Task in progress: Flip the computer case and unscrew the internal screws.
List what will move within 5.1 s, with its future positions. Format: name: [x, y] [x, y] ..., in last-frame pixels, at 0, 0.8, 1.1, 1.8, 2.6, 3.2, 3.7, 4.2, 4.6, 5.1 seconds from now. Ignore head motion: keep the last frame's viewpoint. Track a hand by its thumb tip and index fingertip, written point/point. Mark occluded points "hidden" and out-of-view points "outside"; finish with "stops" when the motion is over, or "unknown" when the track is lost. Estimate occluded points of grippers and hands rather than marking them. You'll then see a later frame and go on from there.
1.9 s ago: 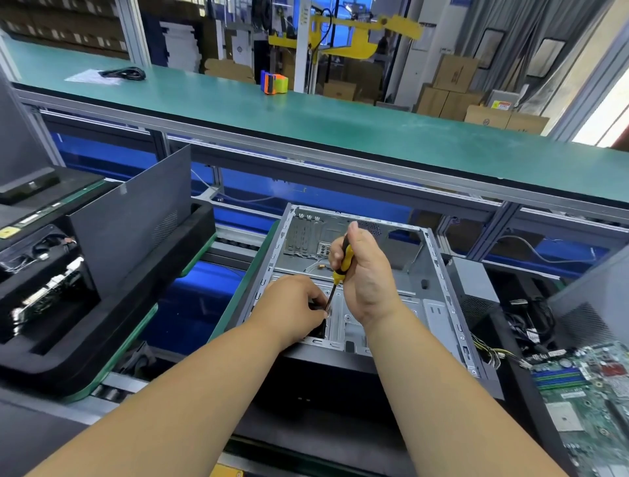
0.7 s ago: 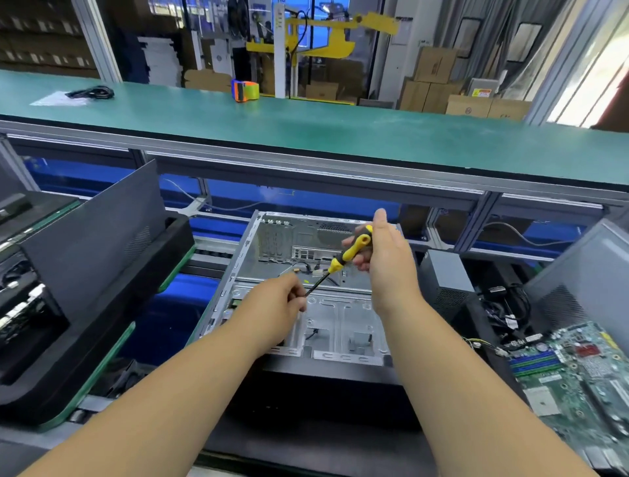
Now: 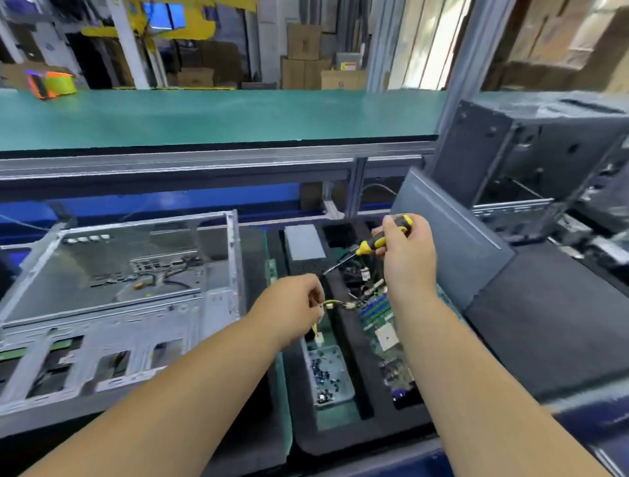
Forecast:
yellow and black screwdriver: [370, 246] [219, 233] [76, 254] outside outside outside outside outside outside outside
left hand: [319, 307]/[320, 302] [177, 292]/[179, 295] [37, 321]/[31, 312] outside [1, 327]/[1, 305] outside outside outside outside outside
right hand: [390, 216]/[388, 225] [234, 199]/[232, 204] [89, 216]/[87, 224] outside outside outside outside outside outside outside

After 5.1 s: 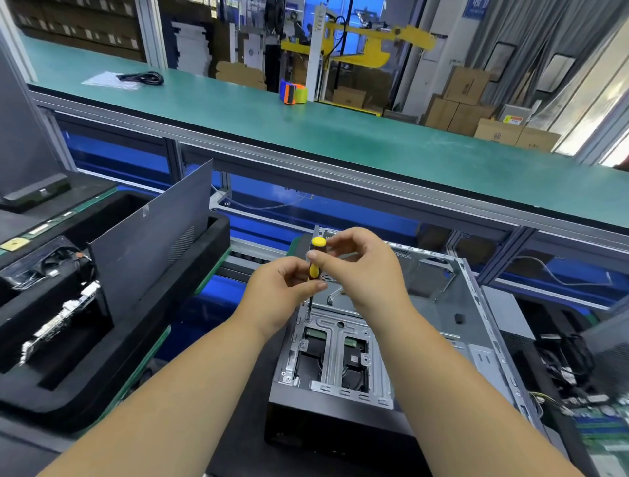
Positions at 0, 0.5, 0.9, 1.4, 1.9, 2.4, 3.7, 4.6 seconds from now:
left hand: [325, 282]/[325, 272] [335, 279]/[334, 273] [325, 281]/[329, 268] [324, 277]/[330, 265] [327, 281]/[332, 268] [334, 280]/[329, 272] [323, 280]/[338, 270] [326, 279]/[337, 264]
right hand: [310, 254]/[327, 244] [318, 251]/[327, 246] [325, 256]/[306, 238] [315, 254]/[324, 244] [325, 257]/[309, 243] [319, 253]/[327, 244] [328, 255]/[323, 241] [327, 257]/[323, 241]

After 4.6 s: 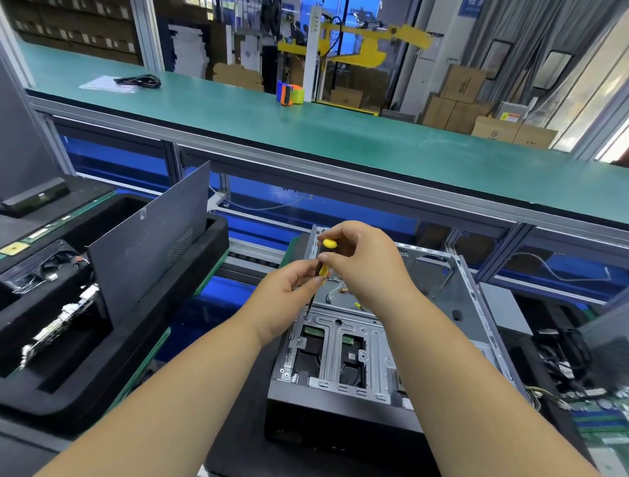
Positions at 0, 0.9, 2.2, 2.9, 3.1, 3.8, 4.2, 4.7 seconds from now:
left hand: [323, 277]/[333, 262] [319, 281]/[331, 269] [314, 318]/[310, 303] [311, 313]/[309, 297] [312, 311]/[307, 297] [311, 312]/[309, 298] [312, 310]/[311, 297] [315, 320]/[308, 303]
right hand: [323, 256]/[319, 240] [325, 255]/[317, 239] [328, 239]/[313, 233] [330, 229]/[308, 244] [326, 226]/[299, 243] [335, 226]/[303, 243] [353, 224]/[323, 241] [329, 230]/[311, 250]

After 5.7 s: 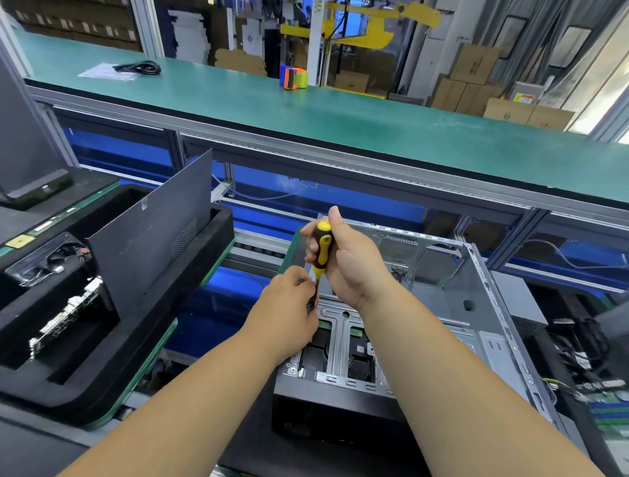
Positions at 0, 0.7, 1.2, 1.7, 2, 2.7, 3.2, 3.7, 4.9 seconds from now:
yellow and black screwdriver: [320, 263] [325, 264] [336, 264] [418, 254] [541, 280] outside outside [577, 338] [350, 313]
left hand: [319, 306]/[315, 291] [320, 299]/[314, 290] [320, 299]/[318, 291] [354, 284]/[359, 286] [454, 314]/[459, 310] outside outside [521, 375]/[525, 371] [319, 348]/[311, 321]
right hand: [330, 209]/[302, 236] [342, 212]/[312, 240] [348, 210]/[327, 228] [443, 212]/[425, 239] [584, 252]/[557, 268] outside outside [608, 317]/[588, 326] [353, 286]/[356, 303]

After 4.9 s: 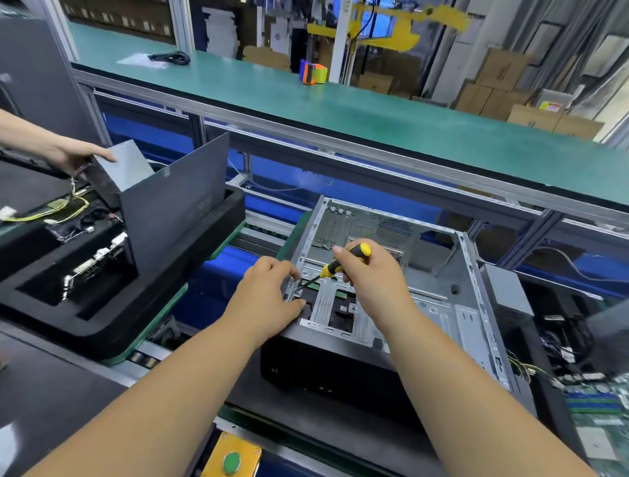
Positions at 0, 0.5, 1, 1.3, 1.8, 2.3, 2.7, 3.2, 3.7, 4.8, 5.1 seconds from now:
yellow and black screwdriver: [332, 268] [320, 261] [308, 250] [309, 247] [313, 243] [309, 247] stops
left hand: [305, 301]/[301, 278] [306, 296]/[303, 278] [308, 266]/[311, 248] [306, 257]/[313, 247] [311, 258]/[314, 254] [313, 260]/[308, 258] [309, 290]/[301, 275] [301, 291]/[297, 277] stops
right hand: [336, 244]/[338, 260] [314, 239]/[330, 253] [297, 243]/[306, 244] [297, 244]/[306, 244] [303, 246]/[310, 245] [294, 232]/[296, 228] [304, 207]/[290, 215] [301, 202]/[319, 221] [318, 190]/[298, 214] [316, 201]/[314, 215] [317, 208]/[305, 217]

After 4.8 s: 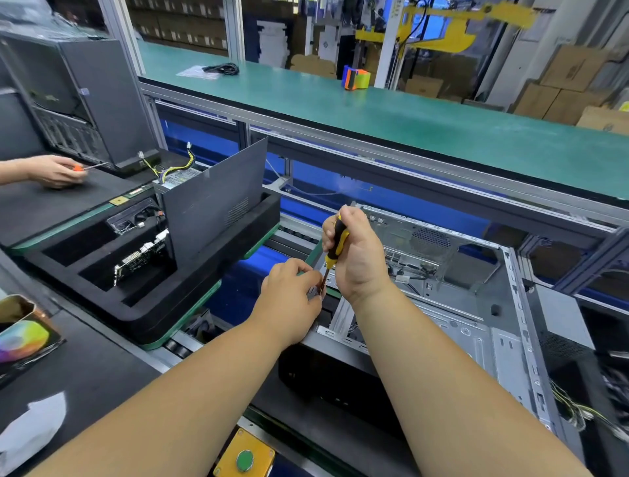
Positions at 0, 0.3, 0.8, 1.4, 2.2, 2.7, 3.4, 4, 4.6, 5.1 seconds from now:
right hand: [341, 208]/[338, 222] [342, 215]/[328, 223] [355, 202]/[335, 221] [349, 208]/[324, 223] [354, 205]/[326, 220] [341, 208]/[332, 222] [338, 216]/[333, 226] [341, 210]/[338, 225] [359, 209]/[324, 222] [357, 214]/[325, 227]

